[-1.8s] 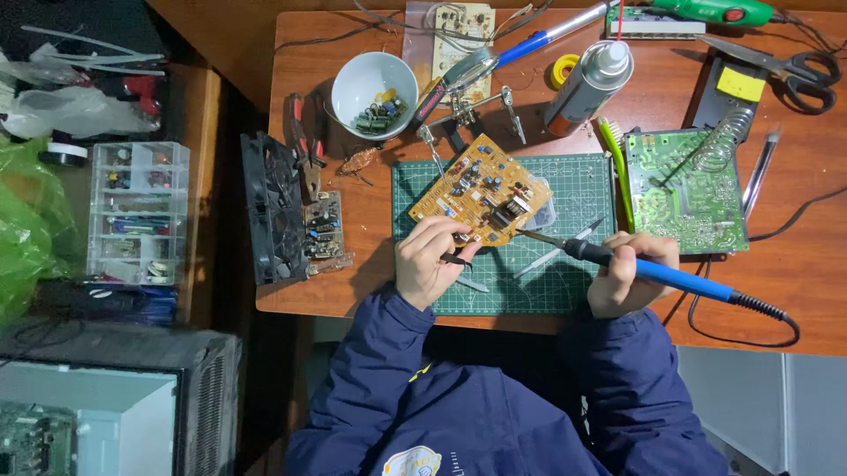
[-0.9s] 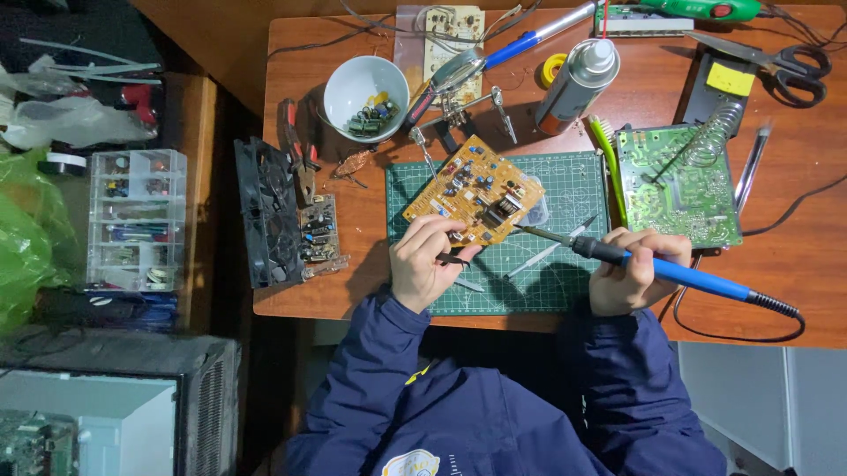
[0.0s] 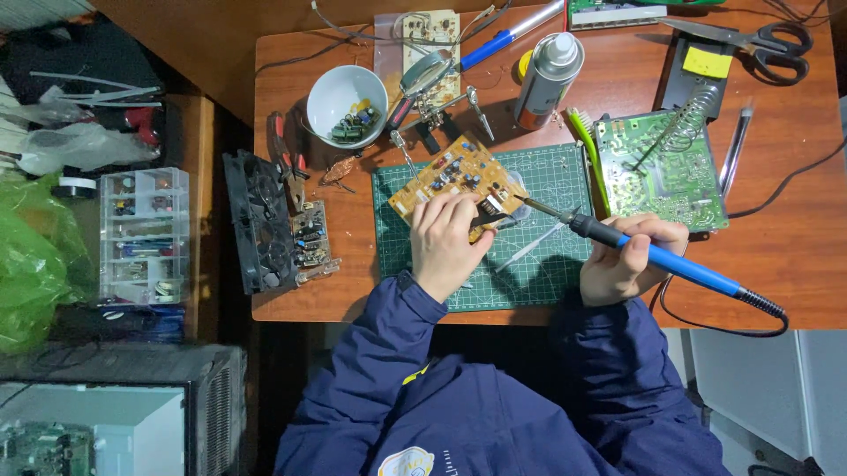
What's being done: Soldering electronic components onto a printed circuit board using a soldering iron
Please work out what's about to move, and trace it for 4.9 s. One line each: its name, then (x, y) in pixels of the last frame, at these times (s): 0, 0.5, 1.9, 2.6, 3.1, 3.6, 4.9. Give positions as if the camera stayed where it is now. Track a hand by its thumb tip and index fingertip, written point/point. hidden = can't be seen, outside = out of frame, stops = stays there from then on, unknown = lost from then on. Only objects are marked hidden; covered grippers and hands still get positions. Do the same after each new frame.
orange-brown circuit board: (458, 188) (462, 190) (460, 195) (463, 197) (471, 198) (487, 201) (491, 204)
black tweezers: (484, 219) (463, 236) (469, 228) (475, 245) (485, 240) (461, 238) (456, 228)
left hand: (488, 232)/(472, 223) (467, 240)/(455, 239) (492, 227)/(456, 230) (499, 239)/(465, 235) (482, 244)/(471, 236) (476, 250)/(460, 229) (476, 225)/(469, 216)
right hand: (644, 233)/(633, 234) (639, 227)/(627, 231) (639, 227)/(627, 231) (645, 228)/(631, 232) (659, 227)/(643, 227) (651, 227)/(643, 232) (648, 229)/(639, 235)

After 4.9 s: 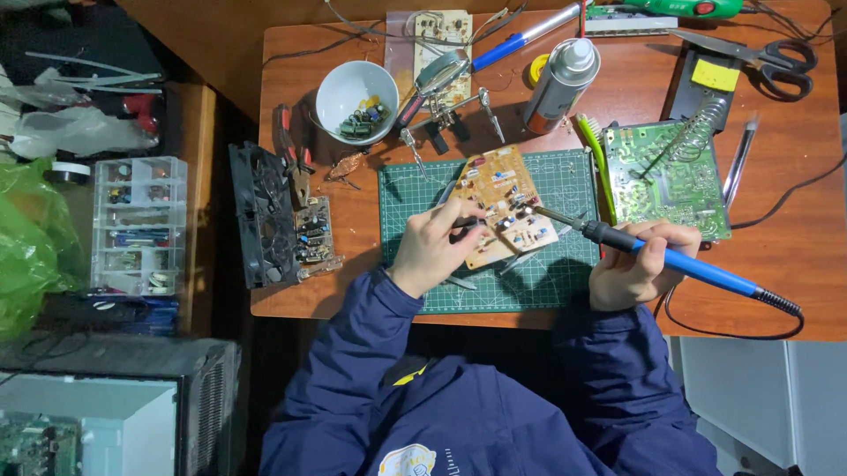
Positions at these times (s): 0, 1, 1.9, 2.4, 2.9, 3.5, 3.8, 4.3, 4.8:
orange-brown circuit board: (499, 206) (493, 187) (494, 182) stops
black tweezers: (463, 229) (472, 220) (460, 194) (457, 195) (449, 192) (455, 205) (457, 205) (461, 203) (468, 216)
left hand: (483, 227)/(476, 218) (485, 241)/(464, 216) (473, 212)/(462, 185) (472, 207)/(460, 197) (469, 211)/(464, 185) (478, 214)/(455, 203) (474, 211)/(454, 205) (475, 208)/(456, 202) (485, 230)/(458, 216)

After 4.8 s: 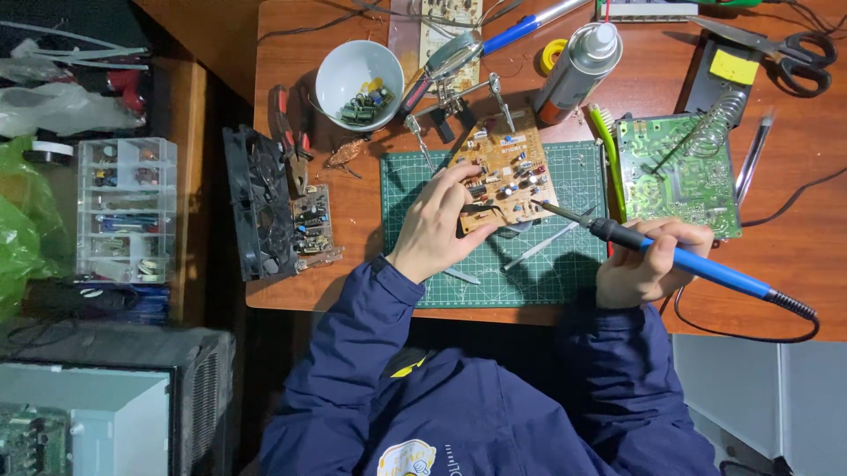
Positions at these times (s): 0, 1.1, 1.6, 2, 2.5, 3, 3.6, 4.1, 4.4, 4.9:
blue soldering iron: (675, 255) (670, 260) (689, 263) (689, 264) (688, 263) (684, 263) stops
black tweezers: (476, 209) (468, 216) (492, 277) (497, 282) (466, 250) (465, 250) (477, 250) (478, 256) (487, 261) (486, 261)
left hand: (494, 224)/(466, 209) (490, 228)/(462, 214) (488, 265)/(482, 272) (517, 273)/(494, 278) (474, 259)/(455, 258) (469, 229)/(471, 230) (472, 253)/(468, 249) (475, 257)/(480, 251) stops

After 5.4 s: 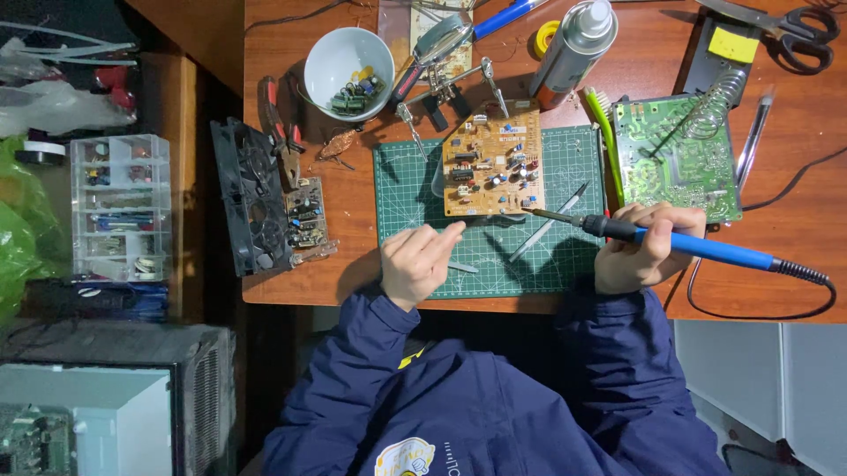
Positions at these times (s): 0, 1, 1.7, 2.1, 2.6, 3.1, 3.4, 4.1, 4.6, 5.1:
blue soldering iron: (676, 243) (625, 232) (604, 236) stops
black tweezers: (467, 225) (459, 207) (459, 208) (459, 207) (459, 206) (459, 208) (457, 207) (440, 211) stops
left hand: (458, 233)/(463, 225) (450, 218)/(455, 205) (451, 217)/(454, 205) (452, 216)/(452, 205) (452, 216)/(451, 204) (456, 215)/(452, 204) (456, 220)/(455, 209) (443, 211)/(438, 207) stops
right hand: (661, 217)/(654, 225) (590, 199)/(590, 209) (564, 210)/(568, 217) (559, 206)/(564, 215) stops

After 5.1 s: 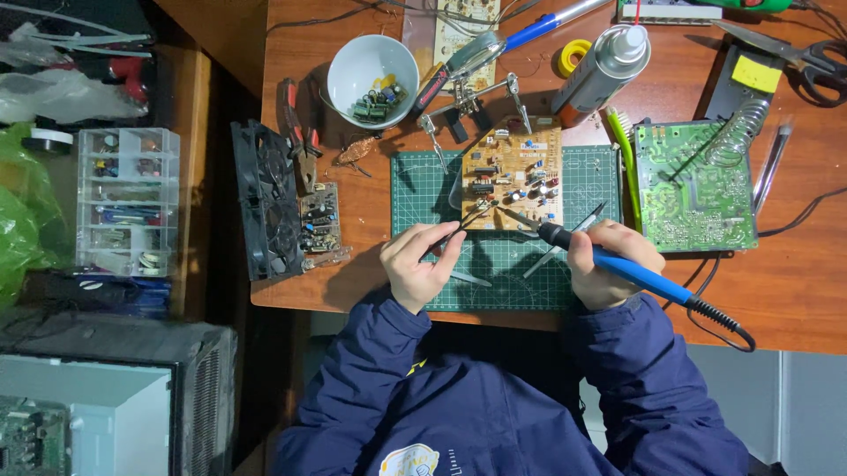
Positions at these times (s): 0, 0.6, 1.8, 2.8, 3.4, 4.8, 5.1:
blue soldering iron: (618, 264) (618, 263) (619, 264) (620, 260) (655, 260) stops
black tweezers: (461, 227) (460, 228) (460, 228) (459, 229) (473, 242) (512, 281) (498, 258)
left hand: (463, 230)/(458, 223) (461, 230)/(458, 224) (461, 231)/(457, 225) (460, 231)/(457, 225) (473, 244)/(475, 241) (511, 280)/(508, 281) (492, 264)/(501, 254)
right hand: (577, 227)/(584, 241) (580, 228)/(587, 242) (576, 228)/(584, 243) (578, 223)/(585, 239) (664, 262)/(623, 249) (638, 228)/(629, 238) (634, 229)/(625, 238)

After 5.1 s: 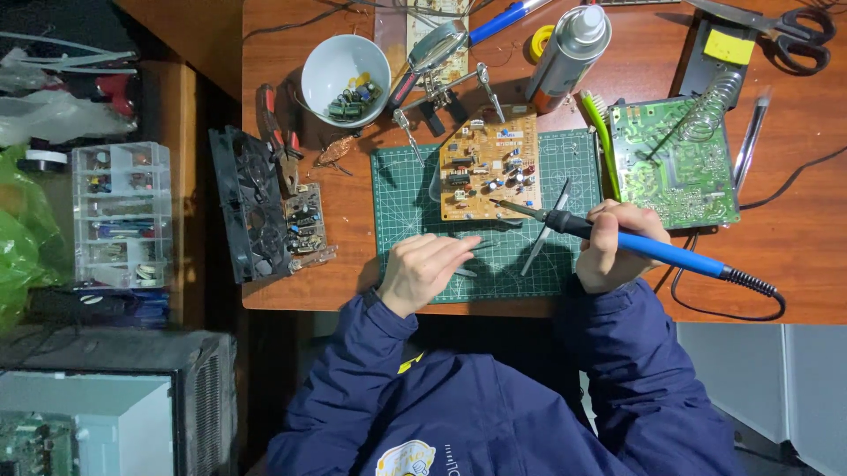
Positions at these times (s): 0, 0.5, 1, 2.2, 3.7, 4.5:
black tweezers: (476, 246) (465, 240) (476, 251) (467, 247) (452, 217) (454, 215)
left hand: (471, 252)/(479, 243) (458, 246)/(466, 237) (476, 252)/(479, 248) (471, 246)/(482, 241) (446, 225)/(448, 215) (447, 226)/(450, 217)

